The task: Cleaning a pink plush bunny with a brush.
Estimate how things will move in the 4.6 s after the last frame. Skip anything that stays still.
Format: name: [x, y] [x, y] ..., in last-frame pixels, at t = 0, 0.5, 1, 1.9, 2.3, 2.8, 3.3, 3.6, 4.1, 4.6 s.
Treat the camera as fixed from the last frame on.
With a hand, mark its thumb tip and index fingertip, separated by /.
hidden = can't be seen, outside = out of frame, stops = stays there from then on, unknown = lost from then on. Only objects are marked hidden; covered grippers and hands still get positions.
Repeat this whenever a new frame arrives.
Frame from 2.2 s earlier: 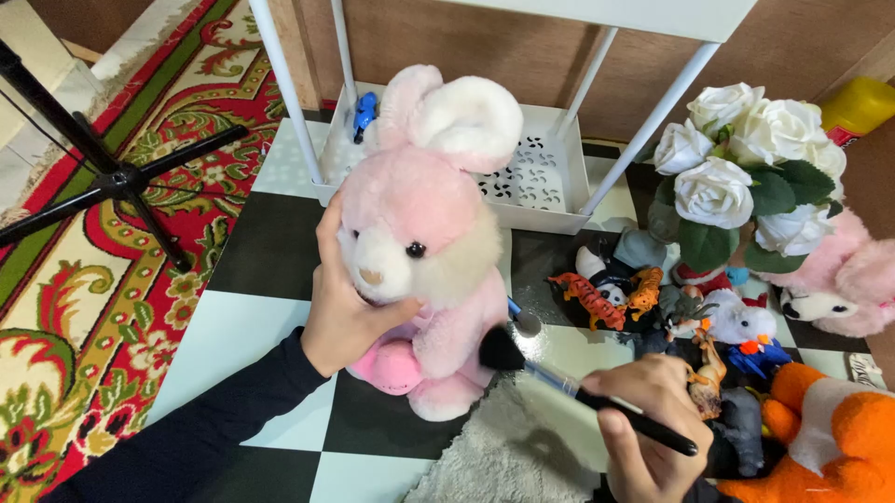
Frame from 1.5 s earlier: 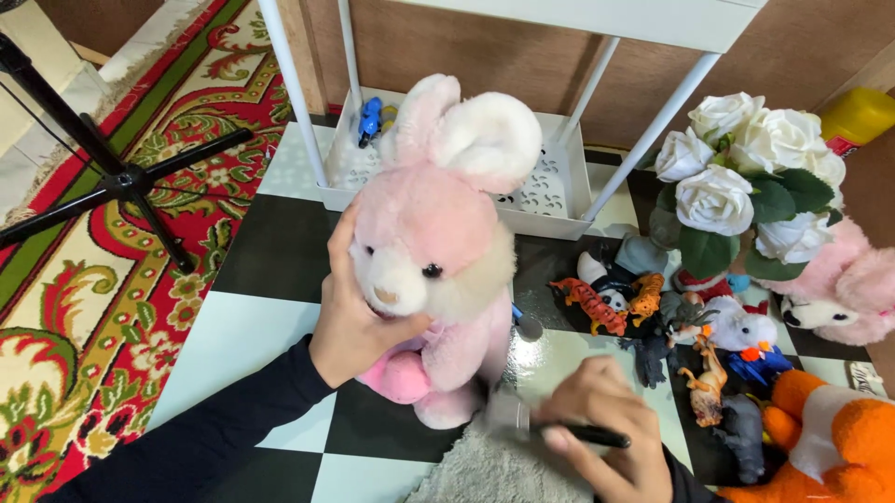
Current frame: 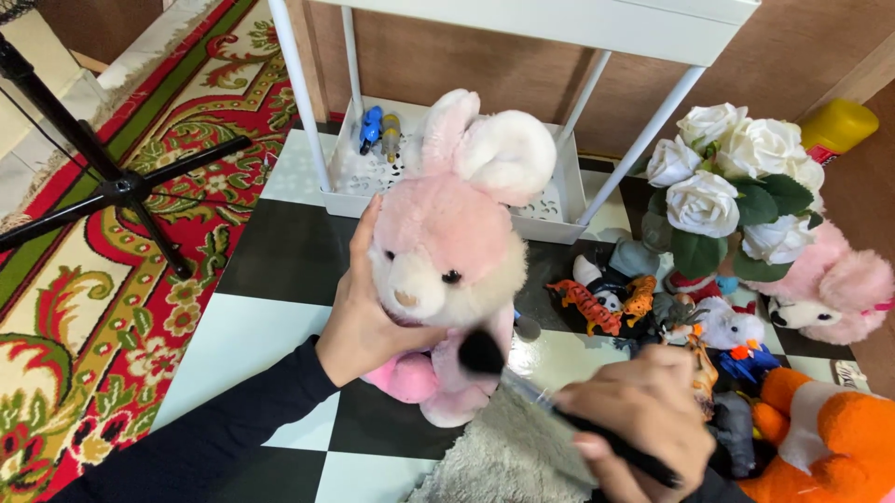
pink plush bunny: [447, 272] [448, 276] [451, 283] [452, 288] [435, 292] [435, 301] [420, 291] [423, 288] [427, 292] [457, 313]
black makeup brush: [562, 411] [532, 413] [549, 413] [509, 464] [585, 345] [562, 395] [576, 354] [578, 354] [569, 412] [560, 401]
left hand: [452, 332]/[372, 196] [452, 331]/[374, 199] [446, 334]/[373, 204] [444, 344]/[375, 215] [430, 341]/[371, 215] [418, 352]/[374, 218] [400, 334]/[360, 210] [401, 331]/[361, 209] [406, 333]/[366, 207] [422, 368]/[391, 221]
right hand: [568, 432]/[574, 398] [529, 431]/[530, 404] [545, 412]/[558, 395] [521, 470]/[526, 459] [615, 337]/[595, 336] [577, 393]/[572, 379] [587, 371]/[584, 346] [588, 373]/[584, 347] [588, 414]/[575, 405] [566, 409]/[558, 389]

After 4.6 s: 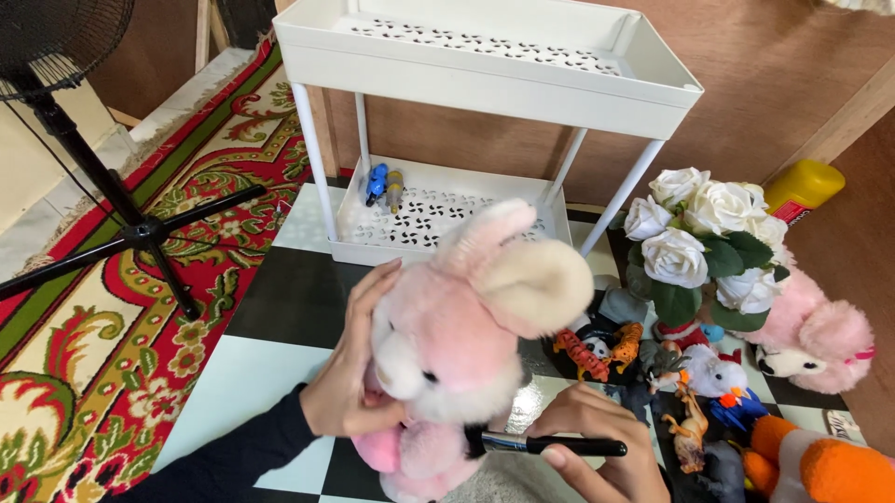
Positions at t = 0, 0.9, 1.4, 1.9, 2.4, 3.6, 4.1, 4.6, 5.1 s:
pink plush bunny: [447, 356] [447, 343] [445, 338] [446, 339] [445, 338] [438, 344] [456, 346] [488, 327] [498, 311]
black makeup brush: [543, 444] [636, 408] [548, 471] [529, 457] [576, 415] [560, 428] [612, 318] [545, 358] [544, 339]
left hand: [414, 409]/[390, 271] [424, 351]/[400, 253] [422, 351]/[394, 252] [422, 350]/[396, 252] [420, 352]/[393, 252] [409, 342]/[397, 256] [438, 358]/[397, 268] [457, 383]/[437, 243] [480, 375]/[421, 255]
right hand: [548, 452]/[542, 432] [669, 415]/[671, 394] [602, 482]/[589, 463] [530, 489]/[542, 443] [596, 438]/[594, 410] [582, 414]/[574, 400] [607, 340]/[595, 312] [530, 364]/[541, 313] [510, 354]/[540, 311]

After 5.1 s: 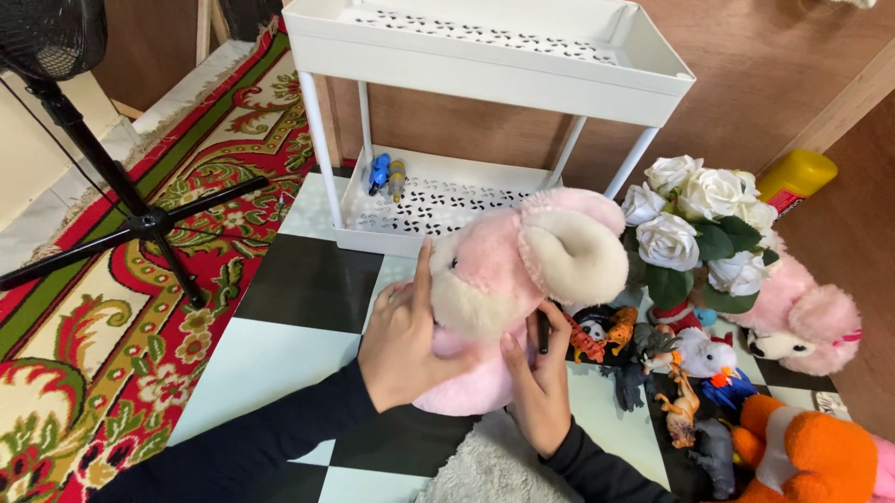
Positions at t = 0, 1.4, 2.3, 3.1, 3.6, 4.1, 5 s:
pink plush bunny: [496, 296] [484, 293] [477, 293] [475, 293] [469, 295] stops
black makeup brush: [541, 324] [521, 457] [567, 406] [578, 359] [623, 332] [573, 341] [553, 387]
left hand: [479, 358]/[421, 242] [454, 327]/[414, 262] [443, 322]/[412, 262] [442, 323]/[412, 266] stops
right hand: [508, 339]/[537, 298] [509, 471]/[519, 436] [580, 413]/[571, 392] [589, 374]/[587, 354] [637, 345]/[632, 325] [583, 349]/[583, 335] [564, 403]/[560, 377]

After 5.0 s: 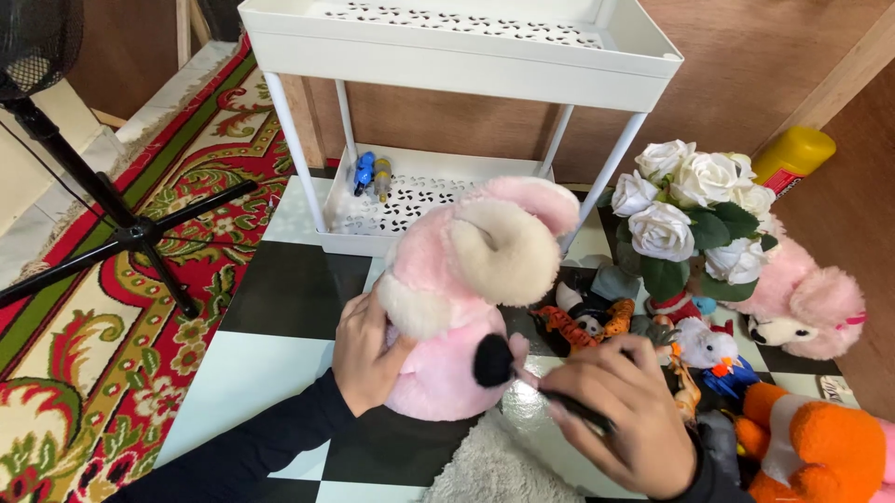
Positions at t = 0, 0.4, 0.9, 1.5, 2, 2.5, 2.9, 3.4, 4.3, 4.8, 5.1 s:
black makeup brush: [543, 391] [562, 363] [533, 420] [495, 430] [459, 477] [508, 428] [575, 396] [492, 410] [558, 366] [509, 418] [503, 413]
right hand: [555, 407]/[549, 382] [573, 372]/[571, 354] [531, 438]/[532, 404] [495, 469]/[505, 431] [488, 482]/[469, 483] [506, 450]/[516, 418] [596, 419]/[598, 381] [489, 426]/[495, 397] [579, 385]/[580, 360] [524, 430]/[525, 403] [515, 444]/[521, 406]

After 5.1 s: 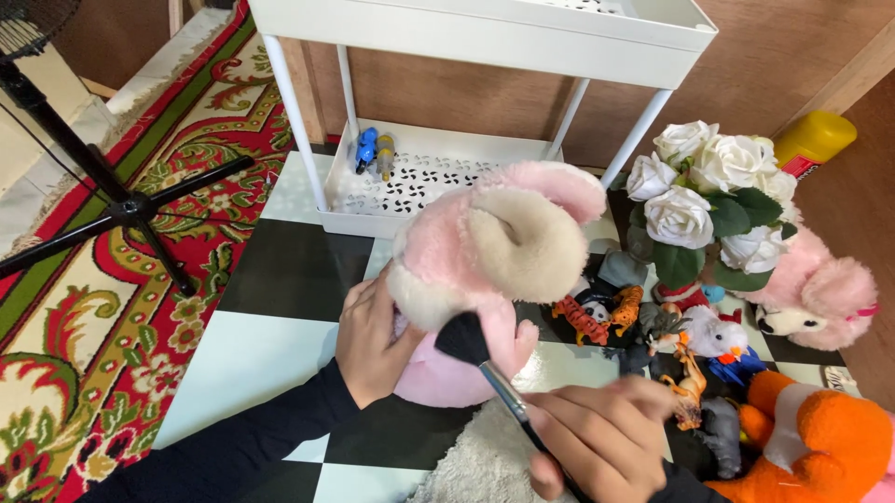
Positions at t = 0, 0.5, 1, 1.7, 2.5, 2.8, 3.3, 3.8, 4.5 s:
black makeup brush: [517, 411] [567, 344] [577, 342] [525, 425] [456, 469] [453, 450] [517, 455] [588, 405] [557, 378]
right hand: [530, 444]/[537, 404] [574, 327]/[578, 342] [595, 322]/[594, 342] [533, 426]/[540, 439] [469, 468]/[475, 470] [442, 461]/[463, 449] [528, 467]/[536, 460] [612, 400]/[602, 400] [571, 370]/[567, 373]

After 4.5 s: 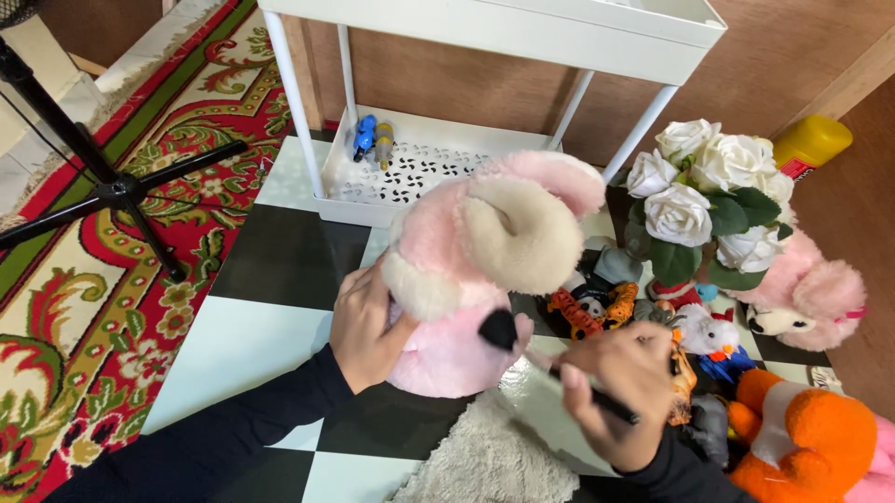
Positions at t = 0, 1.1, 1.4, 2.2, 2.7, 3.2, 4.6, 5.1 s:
pink plush bunny: [464, 272] [447, 253] [447, 255] [454, 280] [451, 293] [453, 267] [479, 283] [472, 275]
black makeup brush: [555, 370] [573, 398] [496, 460] [565, 295] [546, 273] [608, 331] [632, 331] [619, 358]
left hand: [426, 305]/[401, 250] [411, 286]/[397, 253] [409, 285]/[396, 250] [402, 290]/[385, 244] [442, 285]/[433, 217] [433, 174]/[460, 195] [493, 228]/[496, 189] [473, 217]/[479, 180]
right hand: [570, 362]/[565, 366] [580, 406]/[581, 395] [497, 479]/[506, 449] [552, 298]/[554, 266] [540, 294]/[544, 271] [536, 361]/[592, 388] [701, 377]/[695, 323] [569, 387]/[596, 349]

